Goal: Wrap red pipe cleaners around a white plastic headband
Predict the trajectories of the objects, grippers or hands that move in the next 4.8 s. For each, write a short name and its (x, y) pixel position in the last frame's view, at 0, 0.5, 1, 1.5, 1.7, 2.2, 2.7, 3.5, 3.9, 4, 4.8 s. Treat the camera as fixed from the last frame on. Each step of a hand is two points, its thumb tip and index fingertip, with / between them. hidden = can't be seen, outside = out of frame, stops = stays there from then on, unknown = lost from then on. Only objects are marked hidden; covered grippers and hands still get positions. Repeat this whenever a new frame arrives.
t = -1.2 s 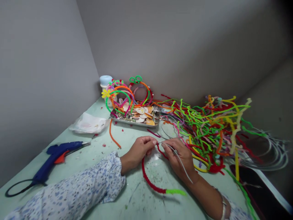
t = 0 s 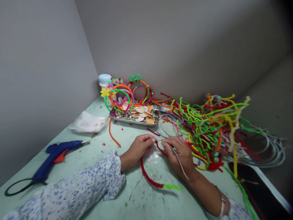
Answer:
red pipe cleaner: (163, 152) (165, 161) (169, 176) (174, 176) (174, 175) (175, 169) (170, 160) (173, 151) (172, 142) (171, 141) (164, 123)
left hand: (157, 140)/(156, 144) (158, 141)/(154, 145) (158, 141)/(154, 145) (156, 146)/(156, 144) (156, 145)/(156, 143) (156, 144)/(155, 144) (158, 144)/(154, 144) (158, 142)/(154, 145) (156, 143)/(153, 146) stops

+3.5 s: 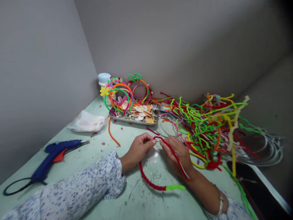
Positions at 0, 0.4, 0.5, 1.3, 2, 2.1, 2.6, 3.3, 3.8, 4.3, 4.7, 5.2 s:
red pipe cleaner: (172, 150) (172, 141) (171, 140) (164, 122) (166, 122) (163, 121) (165, 122) (169, 131) (165, 138) (160, 144) (159, 142) (161, 148)

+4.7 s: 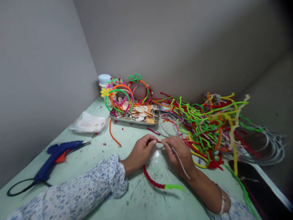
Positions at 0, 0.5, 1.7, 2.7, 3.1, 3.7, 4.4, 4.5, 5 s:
red pipe cleaner: (160, 142) (162, 148) (160, 146) (164, 155) (170, 162) (170, 126) (151, 122) stops

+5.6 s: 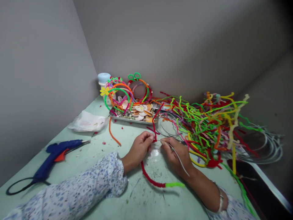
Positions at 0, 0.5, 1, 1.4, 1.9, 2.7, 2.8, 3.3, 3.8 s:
red pipe cleaner: (153, 120) (155, 120) (156, 123) (157, 124) (157, 124) (158, 125) (159, 125) (159, 145) (159, 145)

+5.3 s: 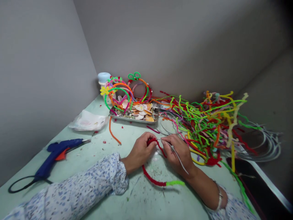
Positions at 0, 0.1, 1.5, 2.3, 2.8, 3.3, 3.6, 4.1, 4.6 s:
red pipe cleaner: (162, 151) (162, 150) (162, 147) (161, 147) (161, 148) (163, 150) (163, 150) (163, 149) (154, 122)

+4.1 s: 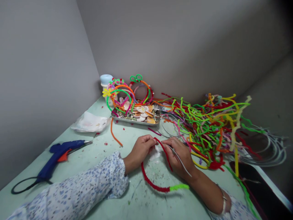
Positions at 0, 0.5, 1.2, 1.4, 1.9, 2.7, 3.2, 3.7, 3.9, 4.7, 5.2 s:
red pipe cleaner: (165, 152) (156, 124) (161, 124) (163, 124) (165, 124) (166, 126) (168, 133) (163, 142) (161, 143) (162, 146) (162, 147)
left hand: (157, 142)/(154, 147) (156, 139)/(154, 146) (158, 138)/(155, 146) (157, 139)/(156, 141) (158, 143)/(158, 139) (157, 142)/(160, 142) (157, 143)/(159, 143) (157, 142)/(159, 144) stops

